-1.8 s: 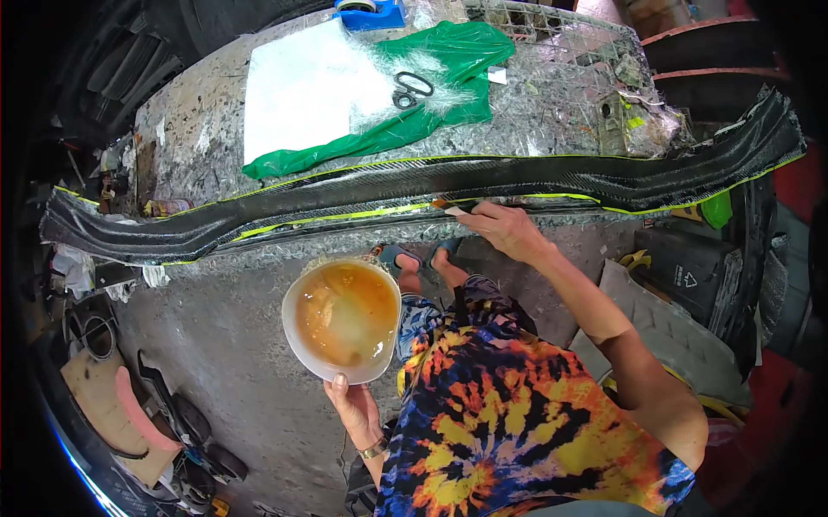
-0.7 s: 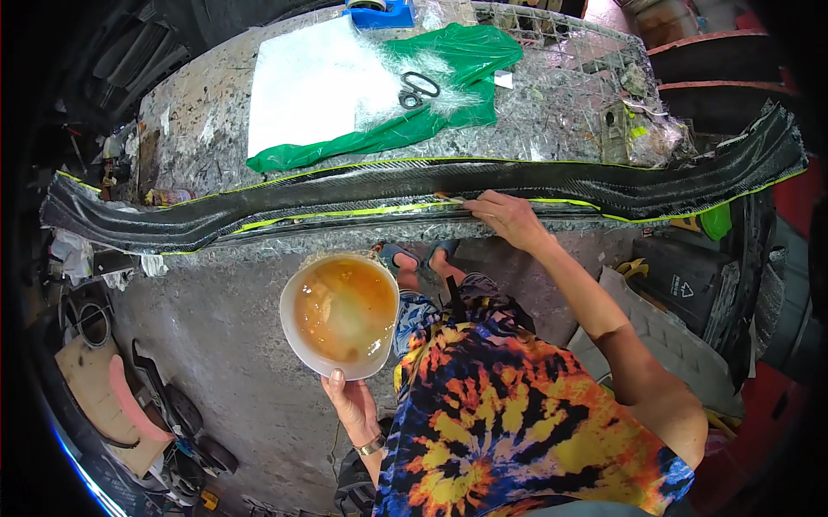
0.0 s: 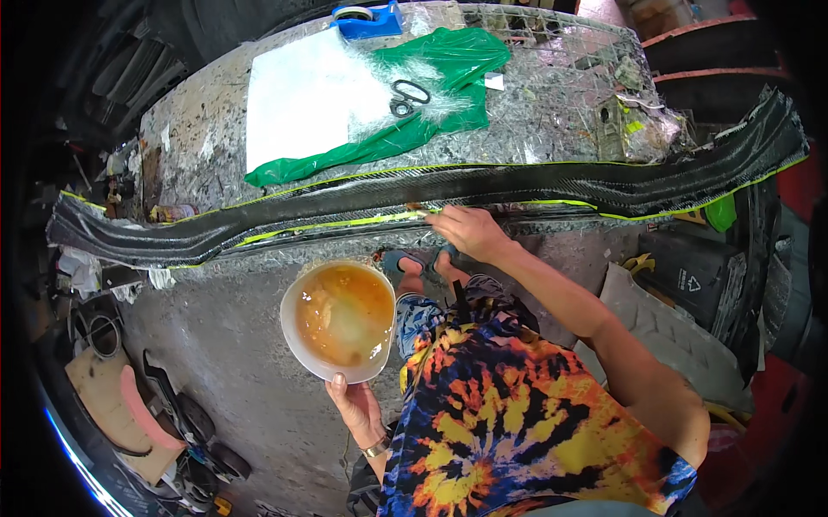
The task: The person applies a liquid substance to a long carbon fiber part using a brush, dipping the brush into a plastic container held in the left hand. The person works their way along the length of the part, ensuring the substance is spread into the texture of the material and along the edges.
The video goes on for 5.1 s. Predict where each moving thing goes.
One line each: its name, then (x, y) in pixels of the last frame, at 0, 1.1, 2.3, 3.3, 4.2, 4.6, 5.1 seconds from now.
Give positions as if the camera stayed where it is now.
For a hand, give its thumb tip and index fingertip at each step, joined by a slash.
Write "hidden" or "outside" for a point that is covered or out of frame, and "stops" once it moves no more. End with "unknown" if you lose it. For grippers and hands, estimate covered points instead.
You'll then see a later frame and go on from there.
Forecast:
white plastic resin container: (339, 319) (327, 308) (329, 310) (338, 279) (351, 265) (378, 253) (383, 246)
small paintbrush with pale handle: (432, 212) (545, 200) (445, 216) (566, 203) (555, 193) (560, 188) (567, 193)
left hand: (335, 377)/(330, 355) (317, 368)/(317, 343) (320, 366)/(319, 341) (319, 336)/(322, 308) (328, 324)/(329, 296) (352, 306)/(347, 281) (362, 298)/(350, 271)
right hand: (444, 231)/(433, 219) (555, 215)/(551, 205) (464, 230)/(457, 218) (567, 216)/(566, 205) (565, 210)/(565, 199) (570, 201)/(568, 191) (569, 202)/(570, 196)

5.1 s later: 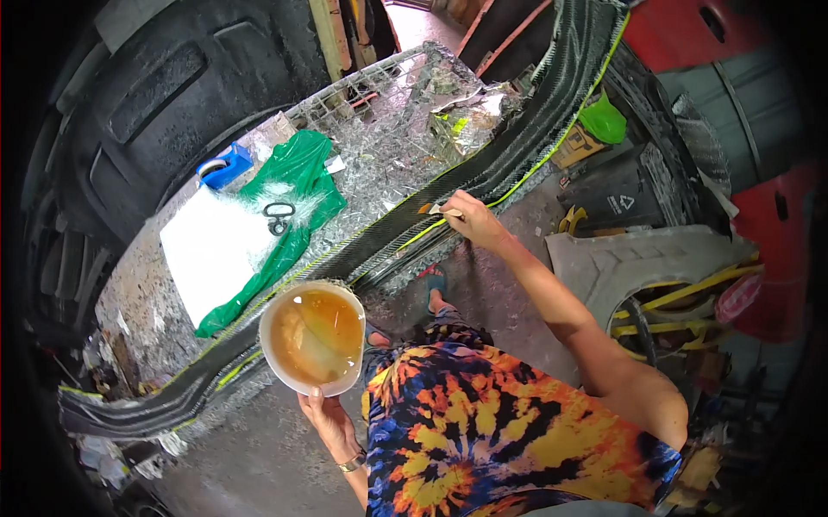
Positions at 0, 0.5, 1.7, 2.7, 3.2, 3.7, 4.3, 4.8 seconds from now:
white plastic resin container: (313, 337) (315, 367) (314, 362) (308, 342) (321, 329) (325, 326) (313, 363) (323, 376)
small paintbrush with pale handle: (442, 211) (436, 226) (443, 242) (429, 217) (441, 215) (450, 205) (400, 263) (377, 274)
left hand: (315, 387)/(301, 369) (327, 413)/(317, 396) (325, 409)/(318, 394) (314, 393)/(307, 372) (321, 379)/(308, 358) (324, 376)/(311, 355) (323, 412)/(318, 394) (334, 423)/(330, 407)
right hand: (448, 217)/(446, 211) (444, 229)/(443, 224) (447, 244)/(444, 238) (428, 206)/(432, 207) (452, 220)/(449, 216) (458, 207)/(456, 204) (412, 270)/(407, 263) (385, 276)/(380, 271)

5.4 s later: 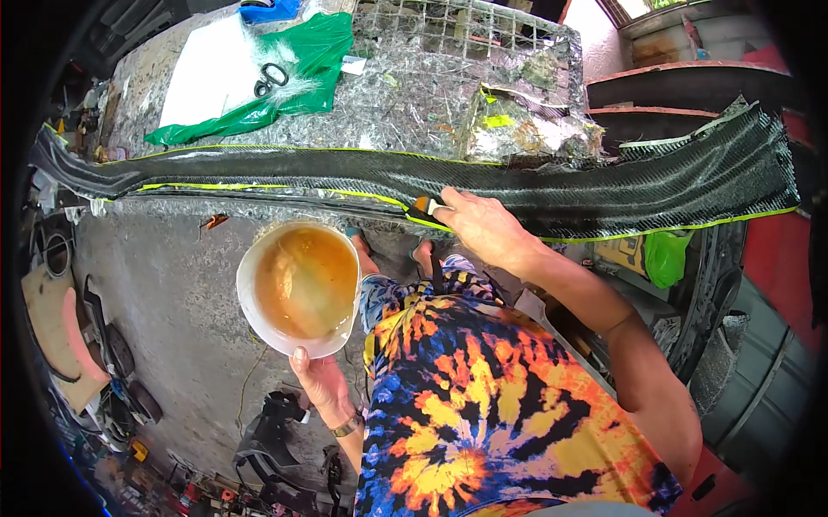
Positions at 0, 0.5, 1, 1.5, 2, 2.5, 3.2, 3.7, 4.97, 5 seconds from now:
white plastic resin container: (299, 288) (298, 289) (301, 283) (308, 284) (313, 273) (319, 280) (331, 262) (362, 252) (306, 281) (306, 281)
small paintbrush with pale handle: (439, 209) (440, 212) (451, 219) (426, 211) (482, 223) (436, 224) (476, 234) (445, 228) stops
left hand: (294, 351)/(292, 329) (294, 352)/(290, 327) (296, 347)/(292, 324) (302, 346)/(299, 323) (305, 337)/(294, 312) (311, 341)/(300, 317) (317, 321)/(302, 294) (348, 308)/(327, 285) (292, 345)/(285, 317) (292, 345)/(285, 317)
right hand: (455, 236)/(447, 216) (463, 227)/(448, 214) (472, 235)/(467, 227) (440, 221)/(435, 212) (497, 232)/(499, 226) (448, 232)/(449, 224) (492, 249)/(485, 239) (453, 223)/(447, 223) (447, 246)/(442, 235) (450, 244)/(445, 233)

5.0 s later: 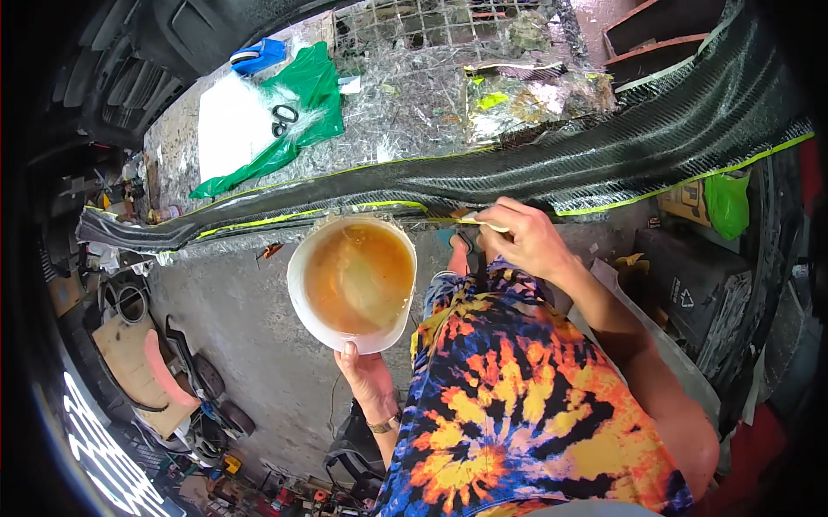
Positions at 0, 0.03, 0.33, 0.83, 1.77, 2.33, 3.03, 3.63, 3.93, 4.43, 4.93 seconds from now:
white plastic resin container: (352, 283) (352, 283) (355, 277) (364, 263) (396, 230) (372, 258) (374, 260) (373, 264) (377, 259) (398, 245) (415, 232)
small paintbrush with pale handle: (479, 220) (476, 216) (460, 201) (477, 204) (520, 191) (505, 207) (491, 202) (500, 200) (508, 201) (522, 193) (468, 227)
left hand: (343, 345)/(340, 319) (343, 345)/(340, 319) (345, 336)/(342, 311) (352, 323)/(350, 295) (373, 288)/(360, 258) (361, 314)/(356, 292) (368, 316)/(357, 294) (368, 319)/(357, 297) (372, 315)/(359, 291) (388, 296)/(375, 275) (410, 280)/(390, 259)
right hand: (481, 227)/(474, 217) (483, 225)/(476, 214) (459, 205)/(463, 200) (475, 205)/(481, 205) (527, 199)/(527, 191) (522, 225)/(510, 212) (508, 217)/(501, 206) (507, 213)/(503, 204) (517, 209)/(512, 199) (537, 203)/(533, 193) (474, 230)/(468, 220)

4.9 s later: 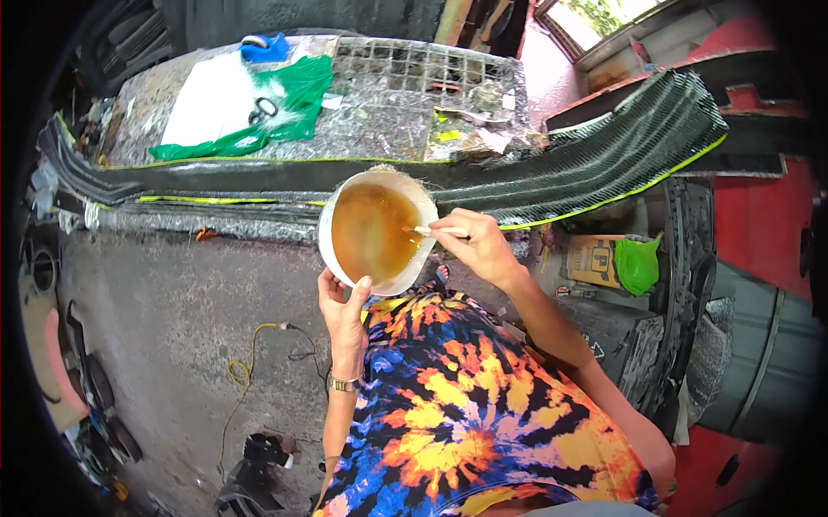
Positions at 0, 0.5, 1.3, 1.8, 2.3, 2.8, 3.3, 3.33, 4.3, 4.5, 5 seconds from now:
white plastic resin container: (378, 233) (349, 240) (335, 245) (341, 228) (340, 242) (351, 248) (360, 245) (362, 246) (363, 240) (356, 246) (372, 236)
small paintbrush with pale handle: (435, 231) (489, 213) (469, 223) (523, 209) (472, 218) (521, 207) (505, 212) (511, 211) (520, 190) (477, 201) (571, 186)
left hand: (367, 278)/(343, 261) (334, 290)/(321, 277) (322, 296)/(308, 277) (317, 278)/(310, 258) (323, 291)/(307, 270) (330, 295)/(315, 273) (340, 294)/(324, 274) (341, 294)/(324, 274) (340, 289)/(326, 267) (334, 295)/(319, 273) (344, 280)/(329, 257)
right hand: (440, 235)/(435, 225) (491, 219)/(490, 210) (473, 236)/(472, 225) (523, 213)/(519, 208) (482, 228)/(478, 218) (524, 218)/(520, 209) (519, 221)/(510, 211) (523, 219)/(514, 209) (524, 178)/(523, 186) (479, 194)/(477, 199) (576, 173)/(574, 183)

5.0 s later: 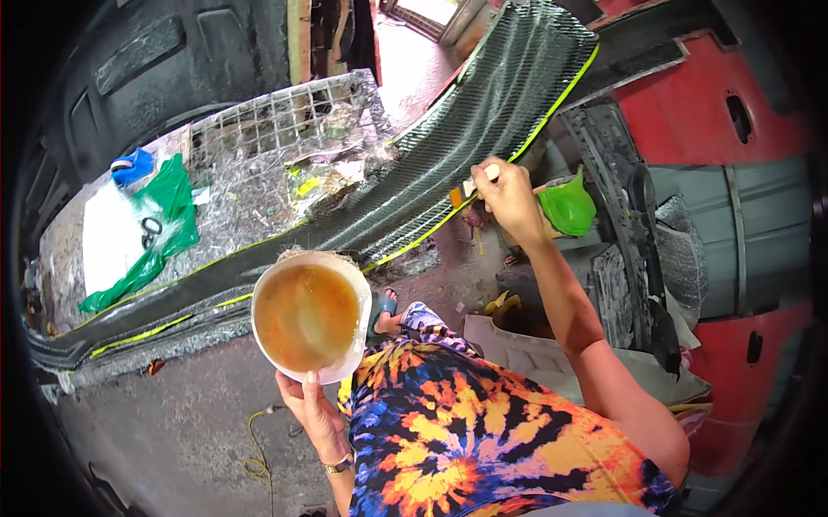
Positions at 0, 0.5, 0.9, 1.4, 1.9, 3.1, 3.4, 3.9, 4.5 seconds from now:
white plastic resin container: (312, 317) (312, 302) (309, 306) (294, 314) (291, 318) (302, 305) (322, 287) (322, 269) (360, 234)
small paintbrush with pale handle: (474, 184) (494, 162) (472, 182) (452, 187) (492, 157) (447, 219) (471, 175) (479, 149) (422, 248)
left hand: (308, 371)/(286, 352) (305, 358)/(284, 336) (305, 365)/(281, 342) (296, 372)/(271, 350) (293, 379)/(269, 357) (297, 363)/(272, 339) (315, 347)/(288, 320) (303, 332)/(285, 303) (341, 287)/(322, 266)
right hand: (474, 170)/(476, 179) (492, 149)/(497, 162) (469, 209)/(474, 195) (459, 187)/(456, 184) (502, 159)/(497, 150) (453, 232)/(450, 220) (480, 170)/(477, 170) (478, 136)/(480, 138) (422, 259)/(420, 246)

